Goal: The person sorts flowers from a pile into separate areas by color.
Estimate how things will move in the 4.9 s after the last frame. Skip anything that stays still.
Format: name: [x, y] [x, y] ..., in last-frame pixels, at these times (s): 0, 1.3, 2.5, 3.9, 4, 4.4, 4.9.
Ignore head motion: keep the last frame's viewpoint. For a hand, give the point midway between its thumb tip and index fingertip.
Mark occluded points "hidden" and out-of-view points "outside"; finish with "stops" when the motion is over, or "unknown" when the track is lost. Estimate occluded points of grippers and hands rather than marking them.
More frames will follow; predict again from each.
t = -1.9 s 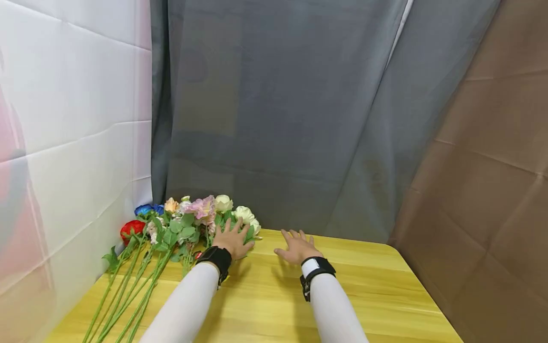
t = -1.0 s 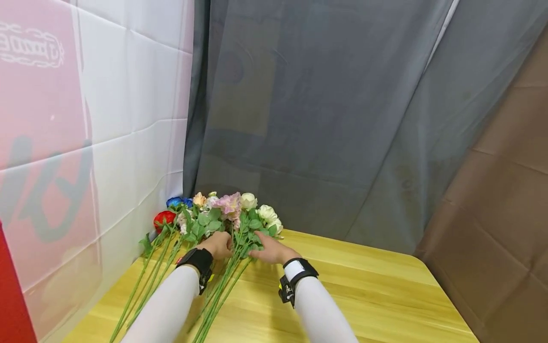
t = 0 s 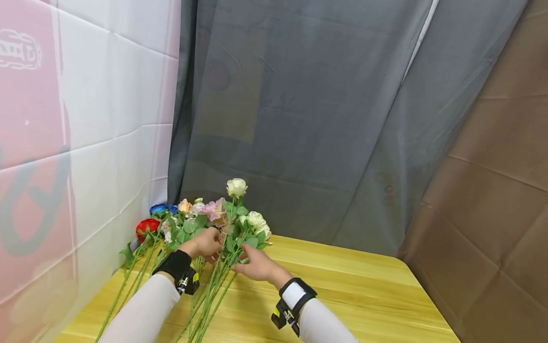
white rose: [224, 238] [265, 231] [365, 259] [421, 291] [425, 293] stops
white rose: [233, 257] [233, 257] [233, 257] [230, 251] [231, 250] [241, 247] [253, 242]
left hand: [228, 250] [242, 249] [230, 270] [230, 262] [231, 261] [242, 258] [255, 252]
right hand: [241, 256] [265, 264] [375, 293] unknown

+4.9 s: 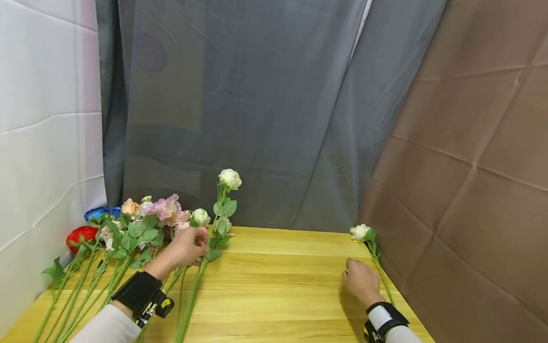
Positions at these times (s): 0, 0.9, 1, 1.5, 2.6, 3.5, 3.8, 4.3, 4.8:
white rose: [209, 240] [238, 243] [242, 243] [252, 245] [322, 251] hidden hidden hidden [366, 271]
left hand: [212, 251] [242, 251] [247, 251] [258, 251] [200, 278] [202, 292] [202, 292] [202, 293] [206, 285]
right hand: [353, 272] [259, 274] [251, 276] [251, 283] [327, 279] unknown

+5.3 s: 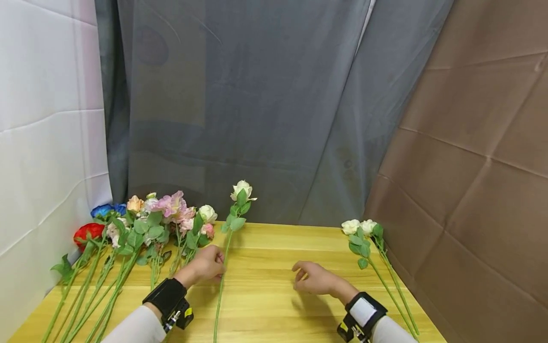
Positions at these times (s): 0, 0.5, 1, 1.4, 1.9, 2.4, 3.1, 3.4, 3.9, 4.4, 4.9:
white rose: [227, 253] [246, 247] [255, 246] [258, 249] [291, 245] [336, 245] [370, 261] [385, 263] [381, 271] [377, 269] [377, 269]
white rose: [188, 260] [188, 260] [188, 260] [188, 260] [188, 260] [188, 260] [188, 260] [188, 260] [193, 263] [206, 256] [226, 249]
left hand: [228, 267] [250, 261] [259, 260] [260, 265] [224, 262] [187, 271] [183, 277] [184, 275] [189, 274] [205, 267] [228, 258]
right hand: [300, 279] [260, 278] [258, 282] [262, 283] [296, 274] [342, 269] [381, 279] [394, 283] [395, 288] [376, 269] [316, 264]

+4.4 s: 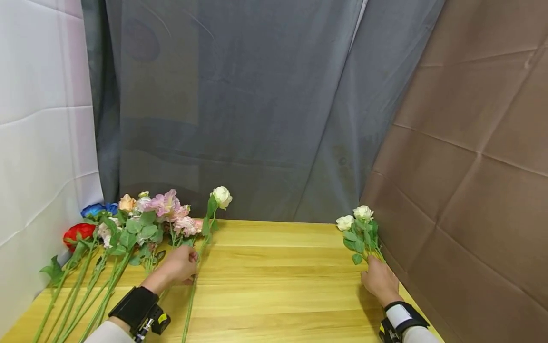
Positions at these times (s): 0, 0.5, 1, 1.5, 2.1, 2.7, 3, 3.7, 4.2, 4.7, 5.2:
white rose: [200, 257] [220, 249] [248, 245] [258, 243] [277, 243] [323, 248] [350, 257] [363, 262] [372, 266] stops
lilac-pink short-stemmed flower: [164, 208] [164, 208] [164, 208] [164, 208] [164, 208] [164, 208] [164, 208] [164, 208] [167, 209] [167, 202] [197, 209]
left hand: [200, 267] [223, 257] [254, 255] [265, 254] [253, 262] [200, 255] [182, 248] [178, 249] [175, 250] [181, 240] [203, 245]
right hand: [371, 265] [312, 261] [270, 281] [261, 290] [278, 280] [326, 276] [354, 277] unknown

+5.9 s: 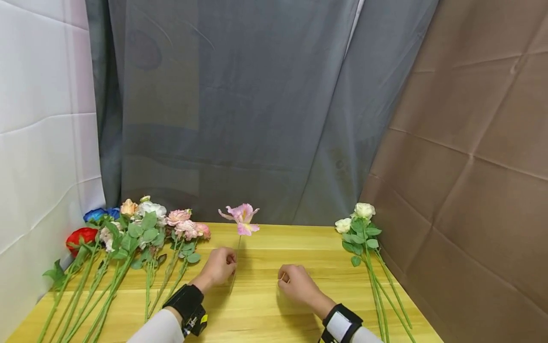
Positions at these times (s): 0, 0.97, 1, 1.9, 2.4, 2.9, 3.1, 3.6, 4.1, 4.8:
lilac-pink short-stemmed flower: [241, 232] [260, 226] [260, 226] [317, 228] [312, 233] stops
pale pink flower spray: [180, 239] [180, 239] [180, 239] [180, 239] [180, 239] [180, 236] [179, 230] [197, 225] [218, 232] [251, 233]
left hand: [241, 266] [262, 265] [260, 265] [174, 260] [175, 269] [173, 273] [173, 266] [194, 262] [222, 269] [257, 271]
right hand: [284, 282] [266, 275] [267, 274] [328, 264] [332, 268] [337, 268] [340, 268] [327, 259] [285, 267] [257, 288]

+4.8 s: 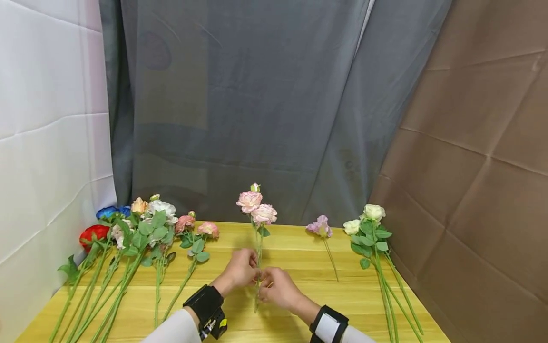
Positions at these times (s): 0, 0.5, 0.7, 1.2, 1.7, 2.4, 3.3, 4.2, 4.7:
pale pink flower spray: [259, 232] [262, 225] [263, 225] [300, 214] [329, 224] [332, 242] [327, 243] stops
coral pink flower spray: [197, 253] [197, 253] [197, 253] [197, 253] [197, 253] [197, 253] [197, 254] [236, 243] [258, 239]
left hand: [264, 271] [271, 262] [272, 262] [241, 262] [197, 259] [192, 274] [193, 274] [237, 268] [263, 263]
right hand: [265, 288] [267, 279] [268, 278] [307, 257] [340, 264] [352, 276] [348, 270] [283, 276] [259, 293]

